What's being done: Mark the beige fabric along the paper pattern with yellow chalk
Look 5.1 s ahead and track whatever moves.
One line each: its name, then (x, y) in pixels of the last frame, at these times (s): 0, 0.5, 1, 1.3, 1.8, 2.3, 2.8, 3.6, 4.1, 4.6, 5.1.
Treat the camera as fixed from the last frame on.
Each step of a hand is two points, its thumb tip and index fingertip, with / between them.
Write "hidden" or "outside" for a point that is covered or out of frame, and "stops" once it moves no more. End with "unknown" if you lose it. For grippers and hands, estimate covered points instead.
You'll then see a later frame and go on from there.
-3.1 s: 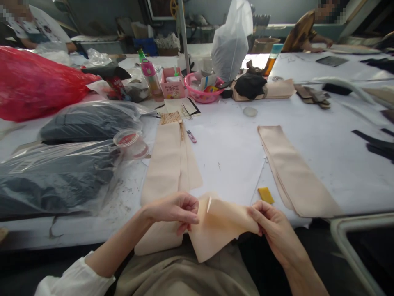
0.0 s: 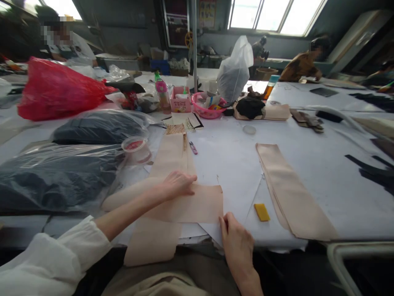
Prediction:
beige fabric strip: (169, 204) (164, 201) (162, 200) (160, 201) (160, 203) (159, 201) (160, 202) (161, 202) (161, 203) (162, 202) (159, 199)
left hand: (190, 191)/(189, 184) (223, 215)/(223, 208) (225, 221)/(226, 216) (225, 221)/(226, 216) (227, 221)/(226, 217) (226, 220)/(226, 217) (226, 221)/(224, 219) (226, 221)/(224, 218) (226, 221)/(225, 218) (226, 222)/(224, 219) (225, 218)/(221, 215)
right hand: (221, 213)/(222, 226) (227, 225)/(226, 215) (234, 227)/(228, 213) (238, 229)/(229, 214) (239, 230)/(230, 213) (238, 228)/(229, 211) (234, 217)/(229, 207) (241, 219)/(232, 214) (243, 223)/(232, 214) (248, 226)/(237, 210) (252, 232)/(240, 229)

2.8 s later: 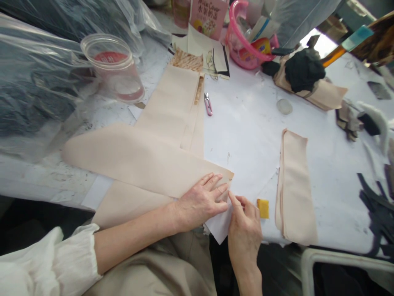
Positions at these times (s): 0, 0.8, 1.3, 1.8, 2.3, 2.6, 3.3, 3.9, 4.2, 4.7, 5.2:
right hand: (236, 207)/(230, 192) (240, 210)/(231, 199) (240, 213)/(230, 200) (246, 219)/(239, 199) (251, 230)/(238, 221) (234, 219)/(225, 200) (239, 216)/(227, 200) (238, 214)/(231, 202) (238, 214)/(228, 205) stops

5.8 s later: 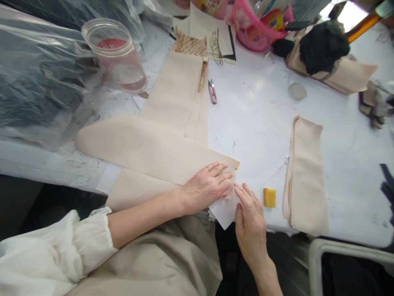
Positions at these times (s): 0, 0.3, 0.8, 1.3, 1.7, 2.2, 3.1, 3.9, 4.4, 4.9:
beige fabric strip: (158, 153) (156, 152) (158, 152) (156, 155) (155, 156) (150, 153) (151, 156) (151, 158) (150, 159) (157, 154)
yellow chalk block: (270, 197) (270, 197) (270, 197) (270, 197) (270, 197) (271, 198) (242, 177) (256, 176) (244, 171) (250, 178)
left hand: (228, 193)/(227, 185) (226, 189)/(226, 185) (225, 190)/(229, 179) (230, 199)/(235, 172) (228, 200)/(232, 176) (227, 200)/(235, 180) (229, 200)/(233, 184) (230, 200)/(235, 182) (232, 198)/(236, 182) (224, 205)/(229, 188)
right hand: (242, 207)/(236, 193) (261, 224)/(254, 208) (248, 204)/(245, 198) (234, 188)/(231, 178) (239, 195)/(235, 188) (268, 196)/(273, 195) (242, 175)/(242, 180) (249, 169)/(252, 177) (241, 164)/(242, 173) (245, 175)/(248, 176)

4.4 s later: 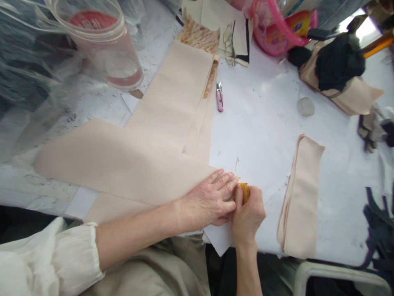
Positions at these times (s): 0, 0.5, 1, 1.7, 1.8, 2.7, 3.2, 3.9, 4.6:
beige fabric strip: (139, 167) (149, 162) (156, 162) (154, 158) (151, 158) (159, 155) (159, 154) (163, 155) (164, 155)
yellow chalk block: (244, 192) (250, 200) (241, 209) (247, 212) (231, 205) (246, 218) (244, 219) (247, 222) (240, 226)
left hand: (228, 219)/(233, 201) (218, 227)/(225, 208) (219, 212)/(218, 198) (219, 214)/(221, 194) (219, 213)/(220, 193) (219, 217)/(223, 196) (220, 219)/(223, 198) (220, 221)/(226, 197) (227, 218)/(229, 201)
right hand: (242, 185)/(241, 193) (245, 197)/(246, 196) (236, 205)/(237, 205) (239, 209)/(238, 208) (231, 206)/(229, 203) (238, 213)/(239, 207) (239, 215)/(242, 209) (240, 218)/(244, 209) (236, 220)/(238, 214)

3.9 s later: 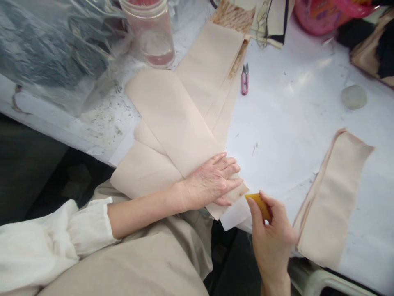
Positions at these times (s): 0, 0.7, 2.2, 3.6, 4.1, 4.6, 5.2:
beige fabric strip: (183, 133) (185, 133) (183, 135) (192, 134) stops
yellow chalk block: (259, 205) (250, 208) (253, 192) (250, 204) (254, 209) (253, 202) (252, 201)
left hand: (230, 202)/(239, 181) (237, 201)/(242, 185) (241, 199)/(250, 180) (255, 187)/(257, 175) (256, 190)/(257, 176) (257, 187)/(257, 176) (257, 186)/(259, 175)
right hand: (252, 200)/(258, 193) (247, 202)/(250, 198) (252, 184)/(257, 185) (247, 197)/(250, 196) (254, 203)/(261, 202) (249, 196)/(247, 196) (247, 197)/(244, 198)

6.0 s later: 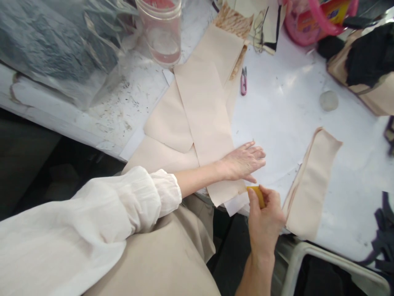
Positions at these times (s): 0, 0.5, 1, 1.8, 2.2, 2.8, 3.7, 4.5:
beige fabric strip: (210, 130) (207, 129) (208, 126) (209, 123) (210, 124) (219, 123) stops
yellow chalk block: (256, 196) (255, 199) (250, 186) (264, 193) (251, 196) (260, 195) (256, 214) (260, 191)
left hand: (255, 180)/(258, 166) (240, 182)/(250, 166) (242, 171)/(255, 163) (251, 175)/(257, 163) (251, 176)/(258, 163) (252, 176)/(259, 163) (252, 175)/(258, 164) (253, 179)/(261, 168)
right hand: (252, 188)/(257, 190) (254, 195)/(260, 192) (248, 182)/(250, 178) (255, 189)/(260, 185) (248, 192)/(246, 192) (251, 190)/(255, 187) (251, 207)/(253, 204) (257, 184)/(262, 182)

